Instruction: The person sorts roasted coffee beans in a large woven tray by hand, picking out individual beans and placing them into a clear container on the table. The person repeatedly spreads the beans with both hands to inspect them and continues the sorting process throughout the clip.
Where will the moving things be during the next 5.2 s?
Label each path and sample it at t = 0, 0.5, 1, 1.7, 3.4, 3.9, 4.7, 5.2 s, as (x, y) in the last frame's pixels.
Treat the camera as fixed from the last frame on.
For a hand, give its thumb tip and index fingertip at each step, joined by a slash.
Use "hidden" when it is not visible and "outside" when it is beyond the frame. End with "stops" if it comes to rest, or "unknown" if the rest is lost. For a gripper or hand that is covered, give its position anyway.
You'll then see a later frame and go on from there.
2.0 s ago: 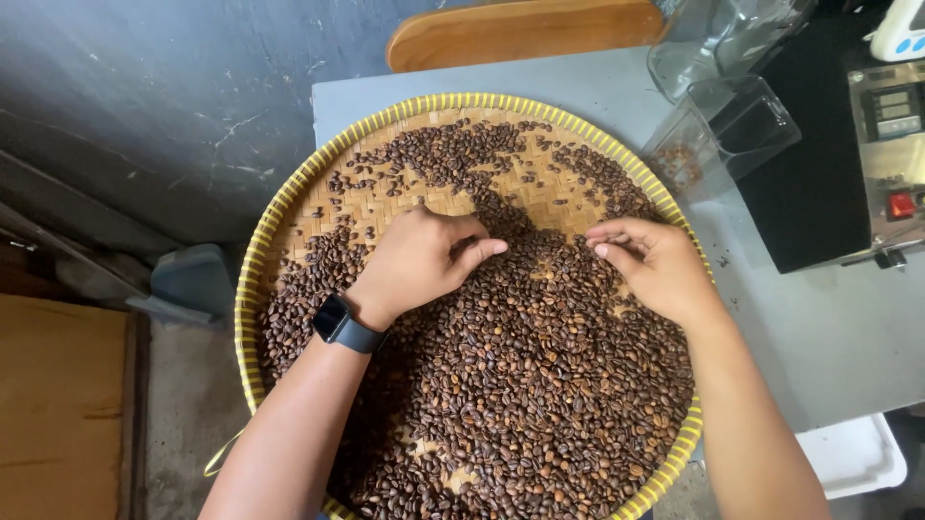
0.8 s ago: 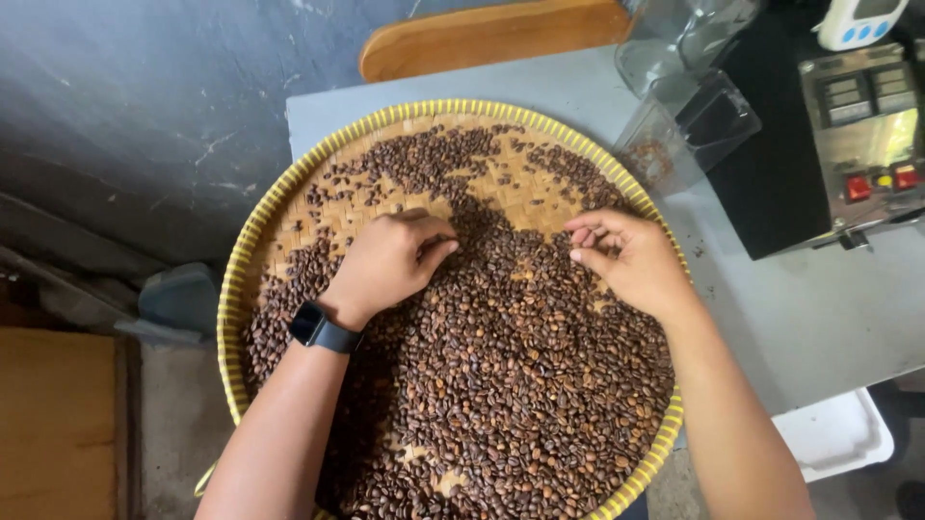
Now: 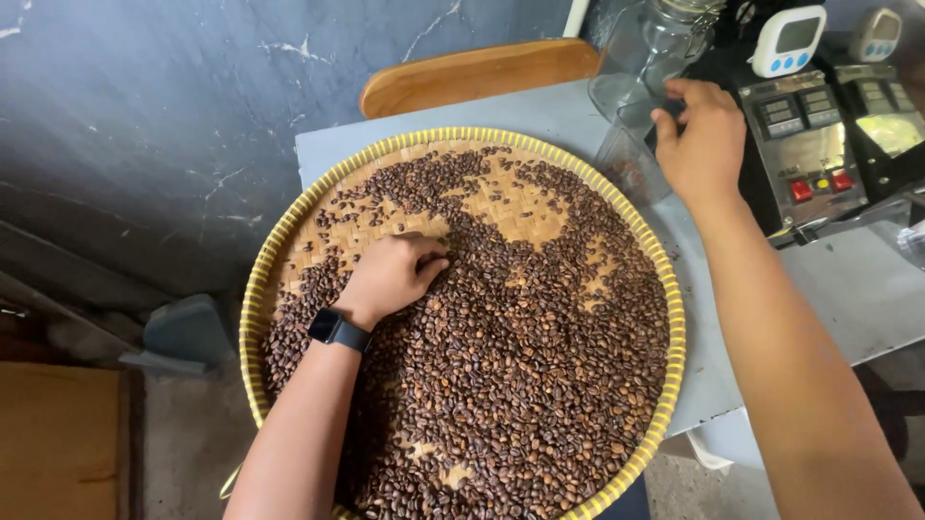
right hand: (660, 113)/(666, 87) (528, 285)/(518, 283) (532, 278)/(526, 279) (512, 265)/(507, 258) (571, 421)/(538, 434) unknown

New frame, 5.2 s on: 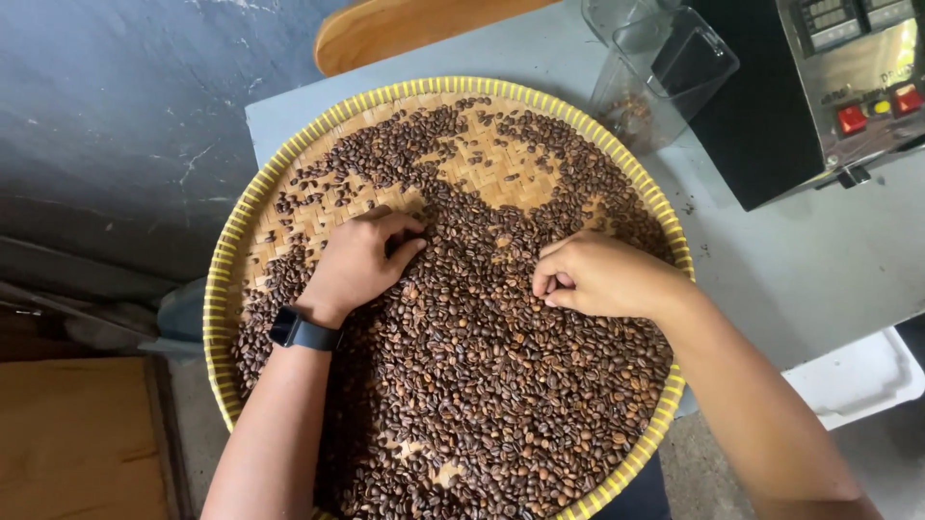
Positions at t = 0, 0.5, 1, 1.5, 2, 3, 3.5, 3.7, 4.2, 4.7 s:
left hand: (421, 244)/(424, 232) (422, 245)/(424, 233) (421, 233)/(412, 217) (459, 239)/(416, 188) (579, 430)/(608, 328) (445, 237)/(445, 221) (435, 248)/(429, 225) (429, 242)/(427, 221) (414, 234)/(412, 215) (433, 231)/(376, 181)
right hand: (554, 300)/(551, 302) (578, 204)/(563, 199) (572, 159)/(567, 147) (567, 192)/(563, 178) (565, 194)/(561, 188) (553, 217)/(543, 210) (532, 274)/(523, 268) (530, 278)/(521, 270) (664, 82)/(661, 80) (550, 198)/(544, 180)

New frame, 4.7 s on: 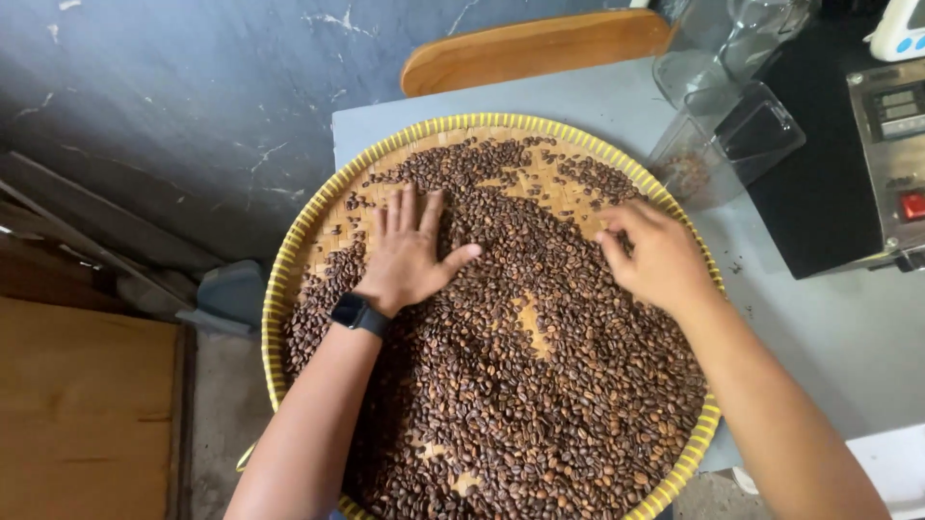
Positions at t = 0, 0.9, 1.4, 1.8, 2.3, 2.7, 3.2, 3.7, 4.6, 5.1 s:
left hand: (486, 249)/(438, 196) (565, 440)/(585, 367) (484, 244)/(450, 179) (563, 250)/(541, 174) (580, 439)/(613, 354) (474, 358)/(456, 269) (451, 320)/(404, 255) (484, 323)/(445, 250) (508, 277)/(509, 275) (483, 277)/(488, 267)
right hand: (599, 237)/(597, 218) (617, 229)/(612, 219) (618, 228)/(618, 219) (621, 227)/(620, 217) (622, 228)/(616, 225) (614, 234)/(615, 225) (665, 216)/(688, 210) (660, 222)/(689, 211) (667, 223)/(690, 221) (564, 296)/(547, 289)

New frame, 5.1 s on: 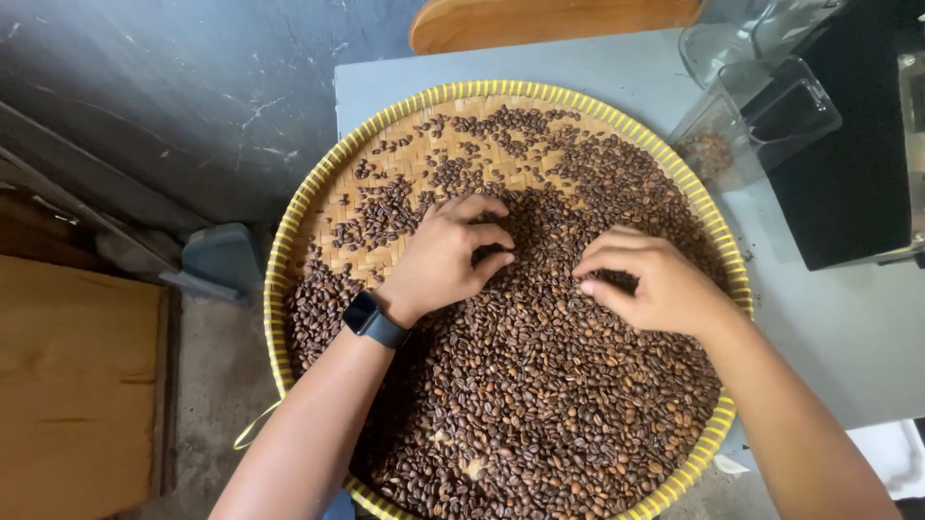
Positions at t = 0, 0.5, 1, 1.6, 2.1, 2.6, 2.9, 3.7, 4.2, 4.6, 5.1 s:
left hand: (506, 260)/(513, 249) (505, 249)/(509, 234) (487, 227)/(510, 226) (462, 220)/(511, 214) (470, 223)/(505, 219) (471, 226)/(502, 222) (474, 228)/(500, 224) (484, 235)/(500, 227) stops
right hand: (591, 285)/(574, 276) (566, 309)/(558, 300) (579, 288)/(565, 283) (580, 287)/(571, 283) (568, 304)/(556, 288) (571, 293)/(561, 288) (598, 271)/(593, 264) (655, 252)/(647, 246) (605, 334)/(598, 322) (591, 337)/(588, 329) (732, 166)/(728, 160)

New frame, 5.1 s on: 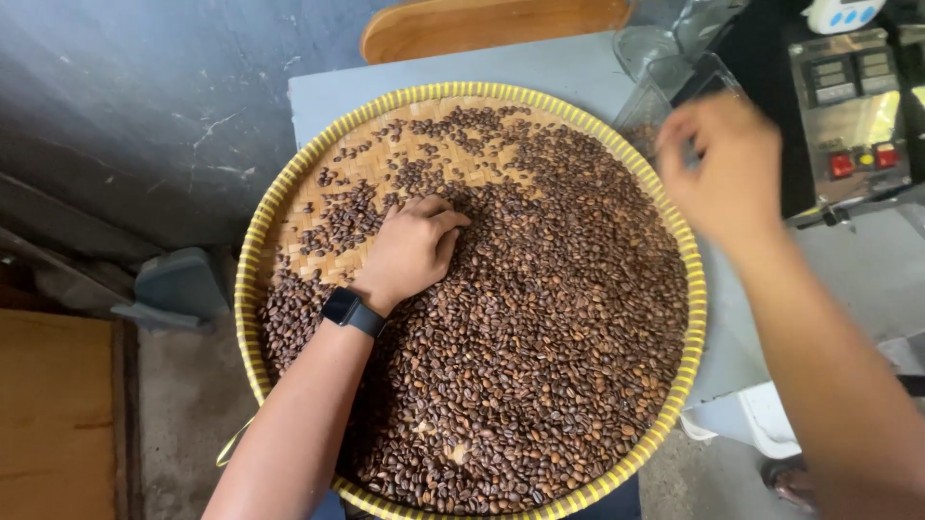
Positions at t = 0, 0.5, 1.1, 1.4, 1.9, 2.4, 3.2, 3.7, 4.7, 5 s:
left hand: (450, 233)/(468, 225) (456, 235)/(472, 228) (452, 234)/(465, 222) (431, 217)/(448, 206) (438, 220)/(452, 206) (439, 225)/(451, 212) (459, 227)/(440, 193) (513, 277)/(542, 258) (414, 219)/(402, 180) (413, 219)/(402, 180)
right hand: (667, 148)/(664, 143) (604, 242)/(605, 241) (489, 344)/(451, 325) (463, 287)/(454, 240) (497, 386)/(492, 387) (547, 292)/(538, 293) (601, 206)/(593, 186) (535, 346)/(516, 334) (460, 198)/(460, 198) (468, 196)/(467, 201)

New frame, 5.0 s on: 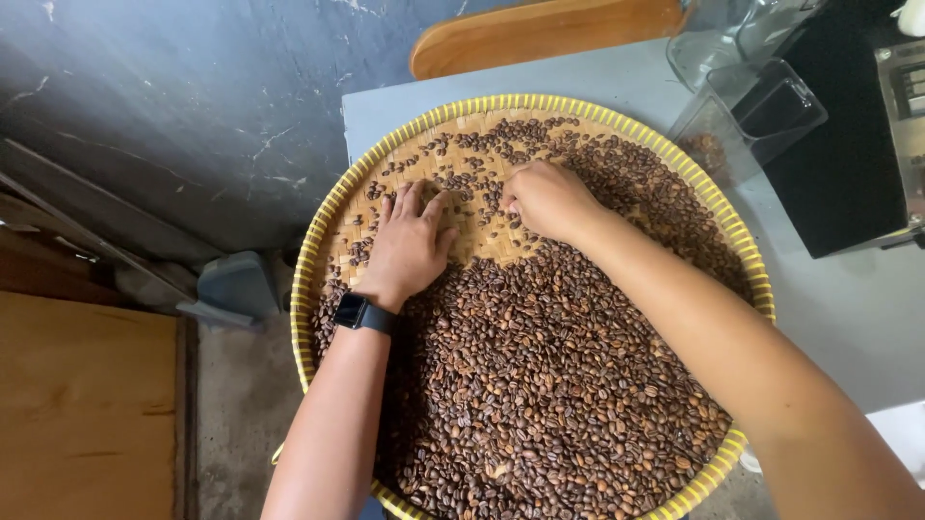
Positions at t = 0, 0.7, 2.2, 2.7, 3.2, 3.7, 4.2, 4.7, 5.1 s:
left hand: (458, 233)/(448, 194) (459, 234)/(449, 194) (493, 250)/(493, 215) (622, 429)/(642, 345) (552, 277)/(548, 275) (524, 283)/(535, 234) (519, 265)/(528, 227) (511, 264)/(526, 239) (515, 261)/(524, 229)
right hand: (513, 209)/(512, 214) (511, 214)/(516, 210) (756, 107)/(754, 101) (615, 213)/(614, 197) (611, 236)/(605, 231) (606, 264)/(597, 258) (604, 267)/(599, 263) (773, 93)/(772, 94) (656, 238)/(640, 237)

